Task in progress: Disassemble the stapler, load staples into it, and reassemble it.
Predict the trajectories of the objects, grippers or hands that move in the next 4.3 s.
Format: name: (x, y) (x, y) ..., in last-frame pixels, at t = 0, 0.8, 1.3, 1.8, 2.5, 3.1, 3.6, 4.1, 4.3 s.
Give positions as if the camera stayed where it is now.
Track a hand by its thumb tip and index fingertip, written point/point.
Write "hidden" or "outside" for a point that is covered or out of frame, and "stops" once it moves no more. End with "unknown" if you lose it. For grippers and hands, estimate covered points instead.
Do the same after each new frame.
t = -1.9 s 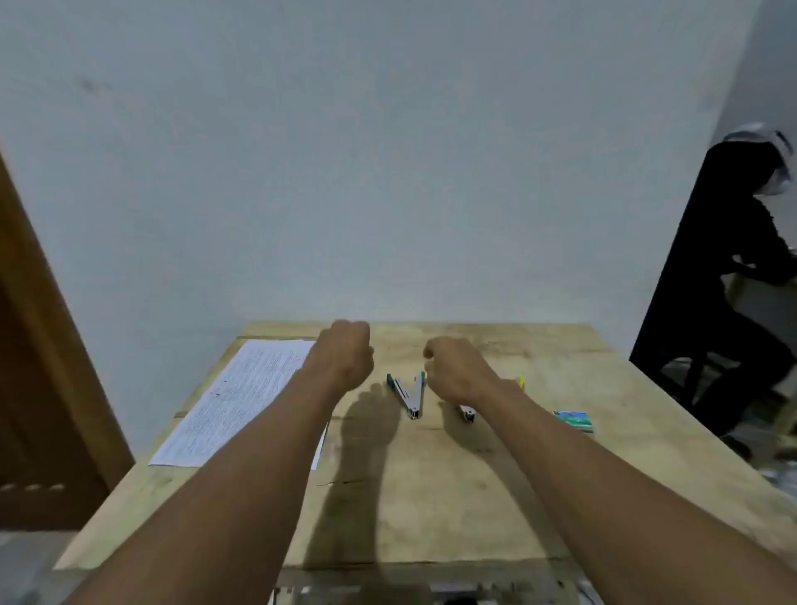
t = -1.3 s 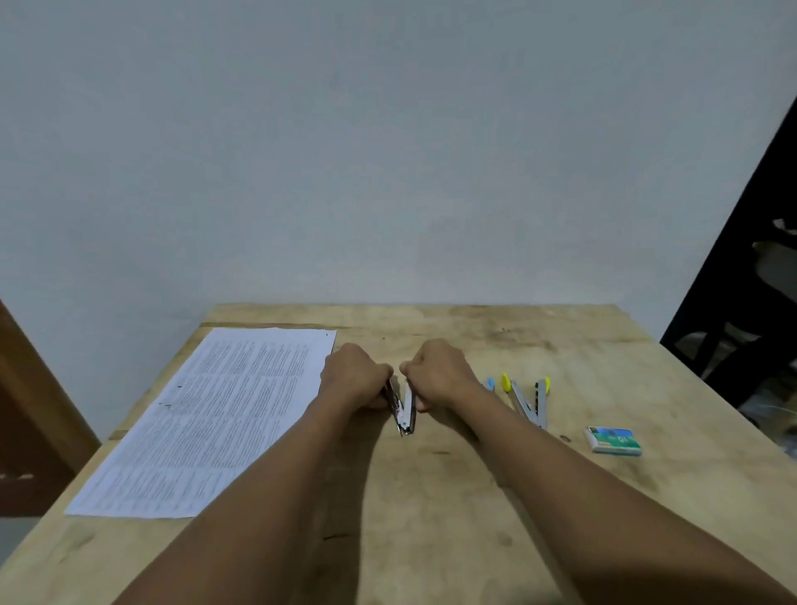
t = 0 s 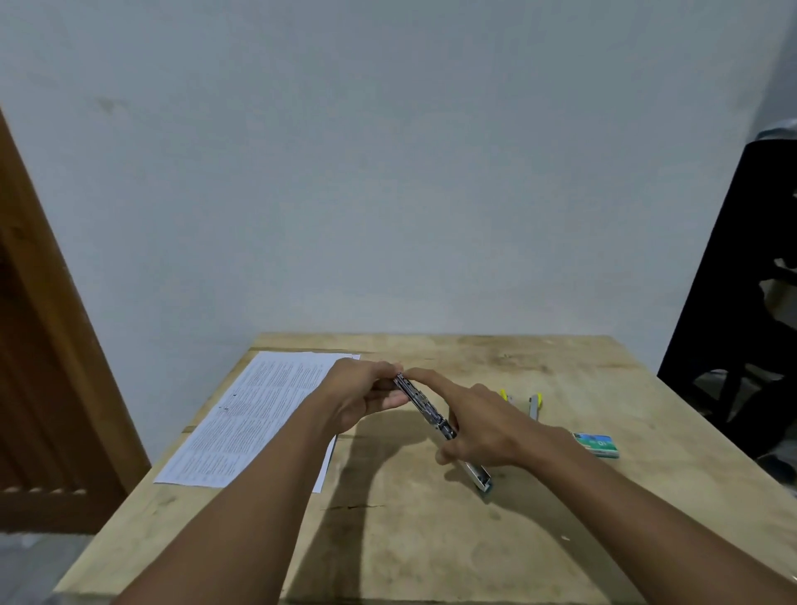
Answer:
green-tipped metal stapler: (442, 428) (424, 399) (438, 417) (449, 435) (445, 383) (520, 360) (536, 371) (444, 379) (466, 409)
left hand: (402, 371)/(406, 377) (387, 381)/(398, 378) (390, 380)/(399, 376) (422, 378)/(431, 368) (428, 398)/(435, 383) (527, 462)/(535, 460) (494, 406)/(514, 404) (452, 346)/(460, 351) (447, 417)/(462, 411)
right hand: (431, 457)/(398, 365) (427, 402)/(436, 387) (437, 405)/(440, 400) (458, 441)/(455, 449) (456, 385)/(445, 364) (528, 359)/(526, 345) (550, 371)/(542, 355) (506, 388)/(488, 369) (508, 400)/(494, 378)

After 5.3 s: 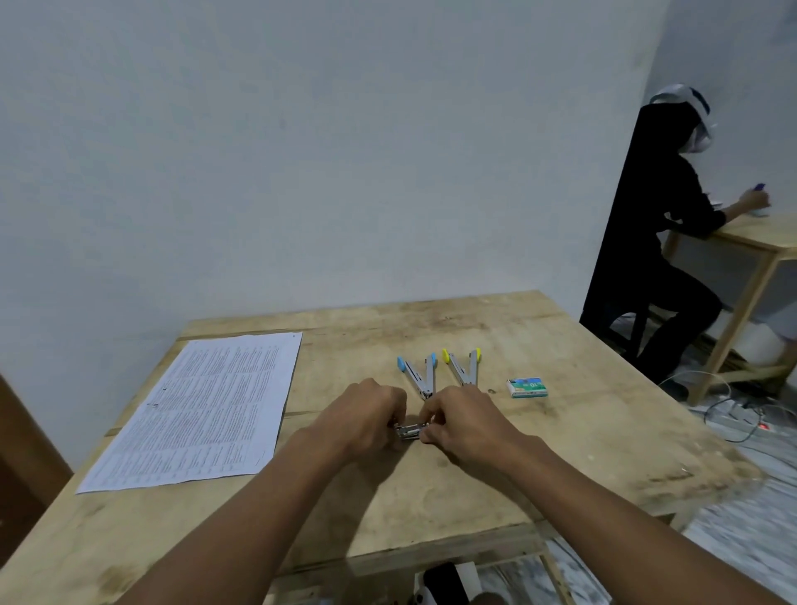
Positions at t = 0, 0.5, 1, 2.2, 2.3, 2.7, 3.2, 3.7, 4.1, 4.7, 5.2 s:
green-tipped metal stapler: (408, 432) (403, 434) (403, 434) (391, 437) (393, 432) (390, 432) (325, 445) stops
small green and blue staple box: (528, 388) (528, 388) (528, 388) (528, 388) (528, 388) (528, 388) (529, 387) (530, 386) (535, 395) (537, 397) (544, 396)
left hand: (398, 430)/(400, 416) (390, 448)/(385, 426) (392, 438)/(387, 428) (374, 431)/(379, 431) (375, 428)/(380, 427) (381, 434)/(394, 401) (459, 393)/(469, 369) (511, 384)/(507, 385) (528, 395)/(522, 386) (519, 383)/(519, 381) (532, 387)/(520, 389)
right hand: (421, 430)/(414, 421) (423, 430)/(421, 432) (421, 430)/(420, 433) (403, 438)/(416, 437) (403, 435)/(414, 433) (407, 437)/(410, 425) (506, 398)/(499, 383) (541, 378)/(538, 381) (535, 388)/(539, 393) (547, 388)/(549, 391) (547, 389)/(549, 392)

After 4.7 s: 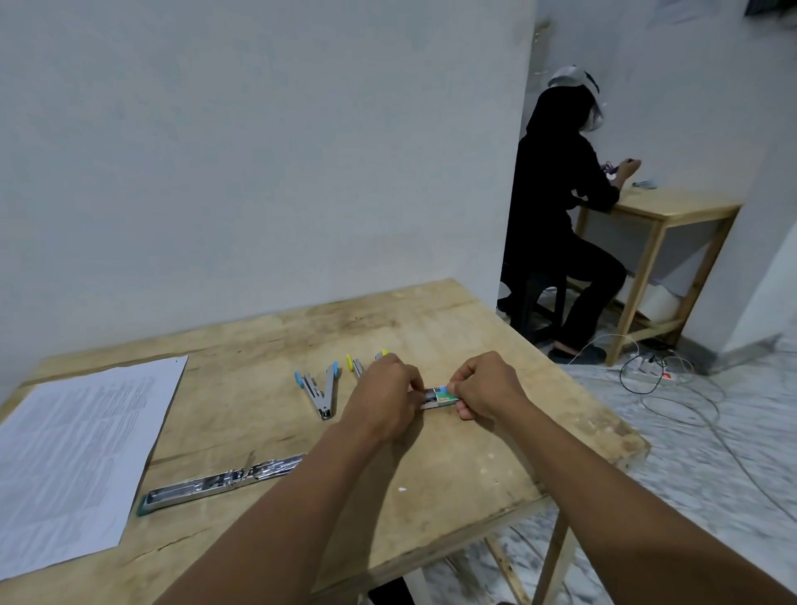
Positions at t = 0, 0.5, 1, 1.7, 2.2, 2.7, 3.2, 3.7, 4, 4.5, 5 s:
green-tipped metal stapler: (227, 482) (227, 482) (227, 482) (227, 482) (227, 482) (227, 482) (227, 482) (227, 482) (227, 482) (296, 455) (297, 457)
strip of staples: hidden hidden hidden hidden hidden (387, 390) (332, 387) (255, 428) (271, 429) (270, 465) (263, 468)
left hand: (421, 385)/(422, 382) (435, 387)/(425, 390) (423, 389)/(413, 380) (417, 392)/(399, 405) (411, 381)/(415, 385) (372, 392)/(385, 389) (334, 391)/(317, 379) (246, 426)/(233, 412) (227, 411)/(224, 406) (253, 473)/(257, 463) (252, 478)/(252, 465)
right hand: (452, 384)/(454, 388) (453, 386)/(453, 389) (450, 384)/(454, 387) (443, 387)/(449, 393) (441, 395)/(447, 389) (438, 391)/(446, 383) (368, 382)/(363, 366) (254, 427)/(258, 417) (277, 430)/(284, 432) (278, 460)/(281, 464) (270, 458)/(277, 465)

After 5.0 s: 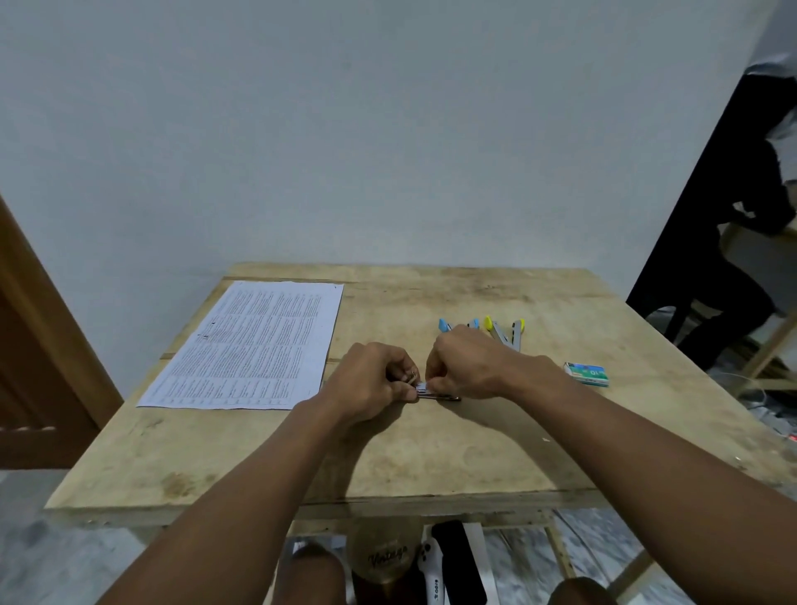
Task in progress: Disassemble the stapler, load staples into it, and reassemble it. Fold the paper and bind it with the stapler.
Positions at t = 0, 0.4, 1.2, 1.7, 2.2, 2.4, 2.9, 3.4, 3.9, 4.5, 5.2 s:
green-tipped metal stapler: (423, 393) (427, 395) (431, 393) (424, 393) (423, 392) (426, 391) (426, 391) (398, 387) (434, 379) (439, 385) (405, 314)
left hand: (416, 393)/(418, 382) (418, 393)/(418, 381) (415, 392)/(406, 361) (417, 393)/(406, 361) (418, 389)/(420, 384) (417, 387)/(422, 383) (412, 386)/(420, 385) (371, 385)/(376, 371) (415, 367)/(437, 342) (434, 390)/(438, 386) (392, 347)/(400, 324)
right hand: (431, 381)/(433, 389) (442, 379)/(421, 380) (424, 370)/(420, 376) (416, 371)/(418, 380) (430, 376)/(422, 387) (433, 378)/(429, 385) (433, 383)/(425, 384) (443, 394)/(438, 377) (446, 396)/(447, 350) (448, 398)/(445, 358) (398, 281)/(397, 302)

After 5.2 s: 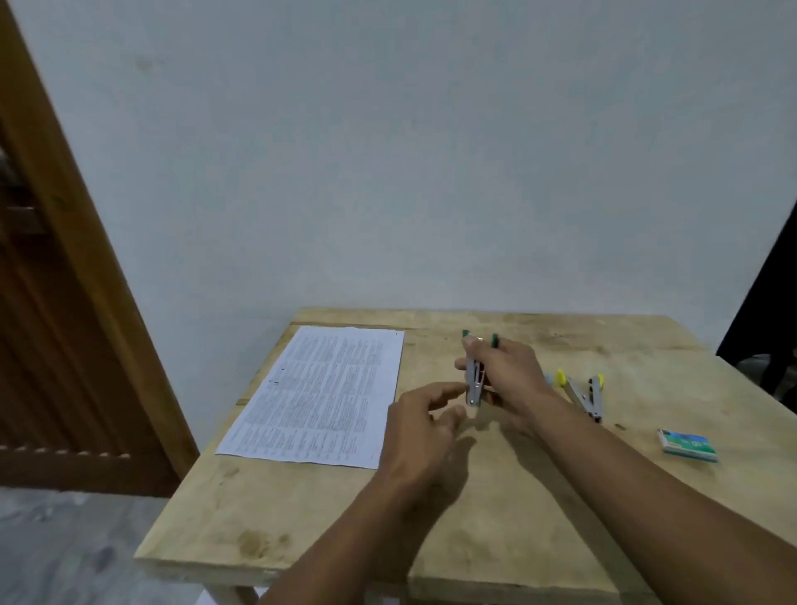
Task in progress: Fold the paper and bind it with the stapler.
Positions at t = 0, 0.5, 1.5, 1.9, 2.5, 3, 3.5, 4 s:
green-tipped metal stapler: (477, 374) (399, 360) (448, 347) (448, 318) (467, 324) (467, 323) (444, 342) (448, 361)
printed paper sheets: (329, 390) (329, 390) (364, 370) (364, 355) (356, 325) (363, 315) (326, 273) (325, 282)
left hand: (462, 407)/(468, 382) (298, 379)/(292, 394) (312, 360)/(309, 354) (293, 358)/(305, 355) (224, 304)/(289, 319) (353, 317)/(354, 309) (332, 303)/(329, 289) (335, 310)/(329, 298)
right hand: (465, 336)/(464, 357) (390, 376)/(390, 372) (415, 349)/(409, 350) (416, 341)/(415, 338) (425, 315)/(437, 313) (425, 310)/(444, 307) (411, 346)/(409, 335) (420, 370)/(435, 363)

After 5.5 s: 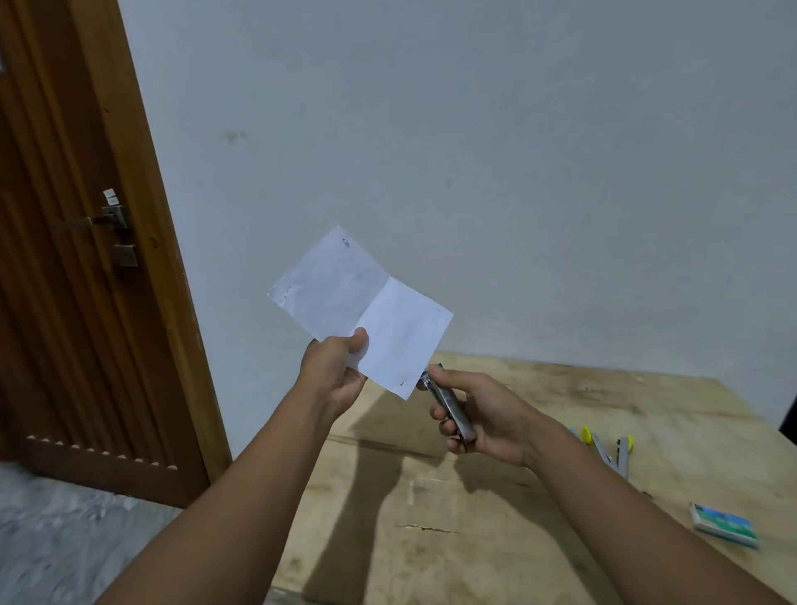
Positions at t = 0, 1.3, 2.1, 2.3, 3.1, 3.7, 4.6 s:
green-tipped metal stapler: (448, 405) (446, 395) (443, 399) (439, 398) (481, 390) (429, 415) (457, 450)
printed paper sheets: (365, 309) (369, 310) (397, 296) (395, 291) (370, 299) (355, 408) (351, 413)
left hand: (368, 339)/(364, 321) (391, 360)/(379, 329) (399, 352)/(393, 332) (398, 348)/(396, 328) (390, 353)/(382, 326) (320, 409)/(298, 411) (423, 433)/(415, 414)
right hand: (425, 370)/(421, 393) (433, 363)/(413, 390) (423, 357)/(415, 391) (418, 358)/(408, 389) (434, 389)/(441, 388) (408, 440)/(424, 418) (449, 429)/(461, 432)

